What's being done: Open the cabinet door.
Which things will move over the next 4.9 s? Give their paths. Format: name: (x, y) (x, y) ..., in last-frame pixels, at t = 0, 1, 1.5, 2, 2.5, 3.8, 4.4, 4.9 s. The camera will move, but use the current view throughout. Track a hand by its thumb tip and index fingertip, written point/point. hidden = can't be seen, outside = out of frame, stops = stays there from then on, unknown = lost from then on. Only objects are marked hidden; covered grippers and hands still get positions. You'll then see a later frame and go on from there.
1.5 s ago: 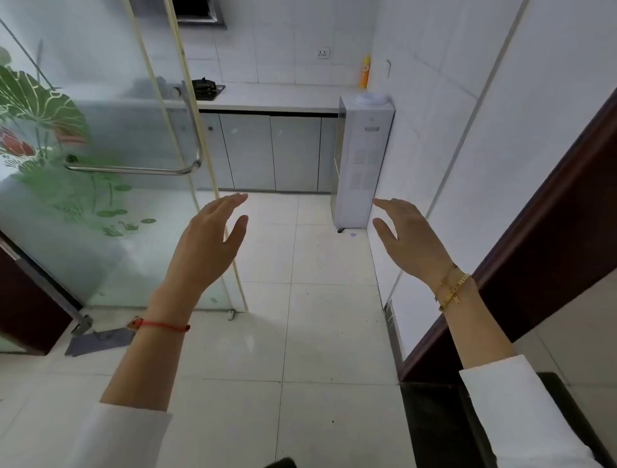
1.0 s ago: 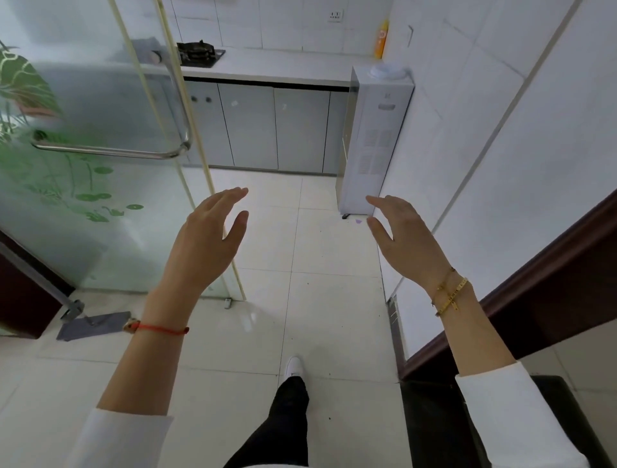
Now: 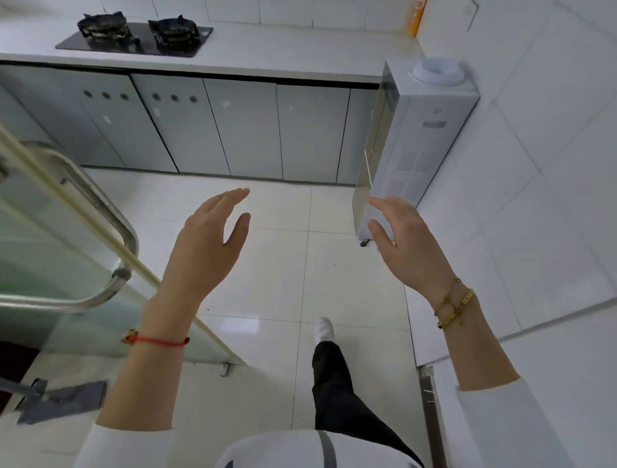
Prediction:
left hand: (243, 216)/(245, 191) (235, 50)/(231, 42) (225, 6)/(223, 0) (229, 7)/(227, 3) (239, 45)/(237, 41) (262, 86)/(263, 83) (267, 82)/(268, 78) (261, 89)/(264, 86)
right hand: (373, 221)/(370, 200) (297, 47)/(294, 42) (275, 9)/(274, 5) (275, 9)/(273, 7) (277, 42)/(275, 39) (277, 88)/(277, 79) (277, 88)/(276, 78) (274, 93)/(272, 82)

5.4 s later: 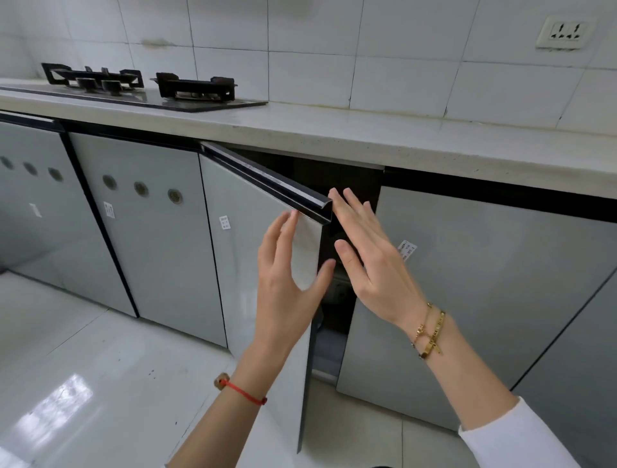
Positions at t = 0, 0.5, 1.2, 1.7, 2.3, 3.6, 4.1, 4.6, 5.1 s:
grey left-hinged cabinet door: (258, 280) (225, 303) (152, 304) (135, 295) (136, 299) (178, 256) stops
grey right-hinged cabinet door: (463, 309) (463, 309) (463, 309) (463, 309) (463, 309) (463, 309) (457, 284) (444, 313) (445, 355)
left hand: (329, 260)/(297, 214) (225, 288)/(190, 237) (27, 294)/outside outside outside (375, 210)/(369, 186) (381, 215)/(380, 197) (380, 249)/(386, 227) (418, 301)/(428, 268)
right hand: (339, 238)/(337, 192) (226, 263)/(214, 207) (17, 262)/outside outside (34, 233)/(20, 180) (397, 201)/(408, 165) (391, 206)/(402, 173) (393, 228)/(409, 188) (433, 272)/(465, 222)

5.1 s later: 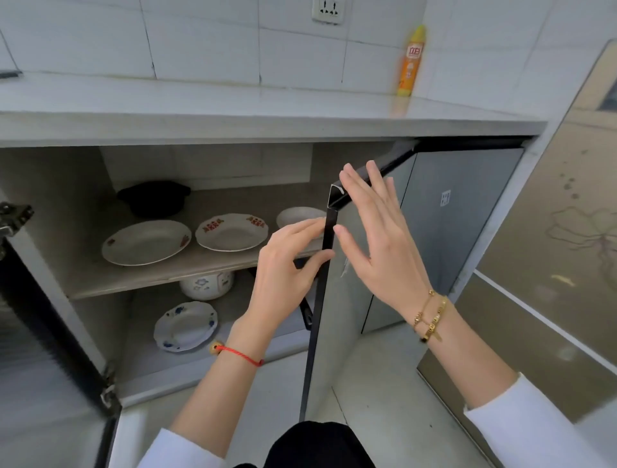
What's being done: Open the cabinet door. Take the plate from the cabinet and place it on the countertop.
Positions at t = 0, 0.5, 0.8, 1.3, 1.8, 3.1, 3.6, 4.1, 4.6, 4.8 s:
grey right-hinged cabinet door: (355, 280) (396, 299) (424, 301) (439, 298) (440, 286) (381, 321) stops
left hand: (330, 248)/(329, 218) (427, 282)/(419, 240) (502, 299)/(489, 255) (552, 301)/(543, 240) (566, 298)/(563, 245) (199, 273)/(179, 226) (116, 280)/(90, 246) (101, 264)/(81, 253) (112, 253)/(105, 255) (113, 255)/(111, 253)
right hand: (339, 219)/(350, 171) (423, 243)/(454, 193) (503, 258)/(546, 209) (605, 257)/outside outside (307, 244)/(305, 210) (213, 254)/(210, 230) (177, 245)/(181, 239) (179, 241)/(187, 243) (179, 240)/(183, 241)

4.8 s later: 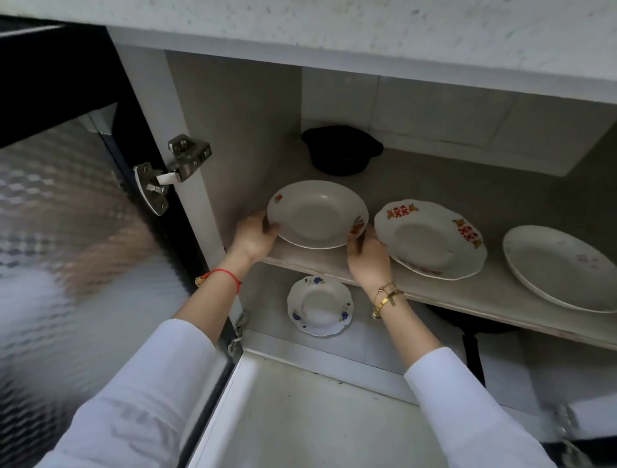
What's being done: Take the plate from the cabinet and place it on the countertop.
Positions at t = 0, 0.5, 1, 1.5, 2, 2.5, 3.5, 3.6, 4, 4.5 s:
round white plate with orange fruit print: (317, 214) (306, 248) (309, 361) (303, 376) (280, 366) hidden outside outside outside outside
left hand: (277, 223)/(275, 216) (261, 269)/(250, 245) (248, 403)/(232, 366) (244, 427)/(224, 386) outside/(39, 458) unknown
right hand: (354, 232)/(356, 232) (354, 276)/(356, 255) (372, 409)/(380, 368) (365, 428)/(375, 382) outside/(476, 363) unknown

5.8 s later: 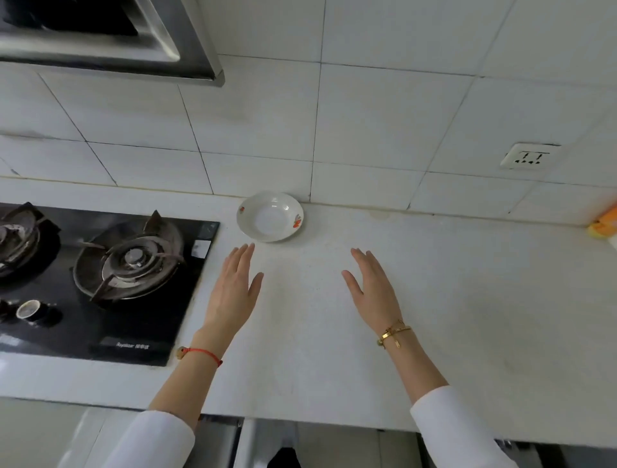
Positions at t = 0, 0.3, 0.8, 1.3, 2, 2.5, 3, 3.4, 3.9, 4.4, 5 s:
scalloped white plate with red pattern: (339, 384) (339, 384) (339, 384) (339, 384) (339, 384) (339, 384) (339, 384) (337, 372) (336, 385) (322, 441) outside
left hand: (260, 273)/(249, 245) (285, 363)/(273, 325) outside outside outside/(303, 442) (306, 403)/(301, 385) (309, 372)/(302, 354) (316, 363)/(312, 354) (314, 379)/(314, 370) (297, 435)/(294, 417) outside/(263, 464)
right hand: (346, 271)/(352, 250) (394, 362)/(400, 325) outside/(429, 460) outside outside/(389, 451) (364, 418)/(373, 400) (359, 384)/(367, 374) (358, 372)/(365, 364) (357, 386)/(359, 380) (345, 438)/(350, 420) outside/(327, 453)

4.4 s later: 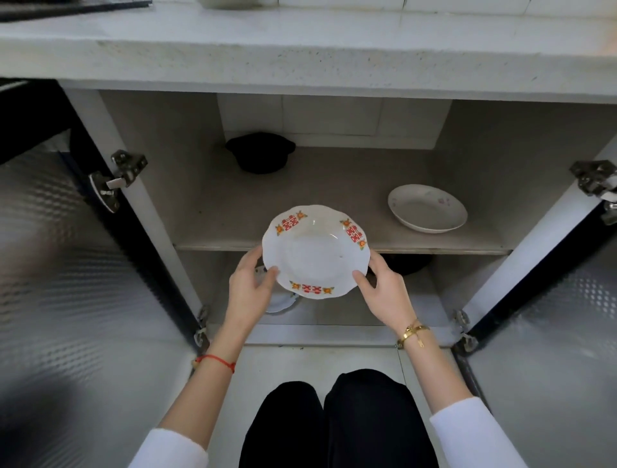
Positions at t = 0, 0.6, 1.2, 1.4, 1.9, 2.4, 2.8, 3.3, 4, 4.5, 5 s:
scalloped white plate with red pattern: (316, 251) (268, 276) (213, 214) (159, 120) hidden hidden outside outside outside outside outside
left hand: (276, 266)/(270, 244) (222, 309)/(213, 279) (150, 289)/(130, 252) (47, 244)/(19, 187) unknown
right hand: (355, 272)/(360, 249) (321, 295)/(325, 256) (300, 261)/(305, 205) (297, 203)/(307, 140) unknown

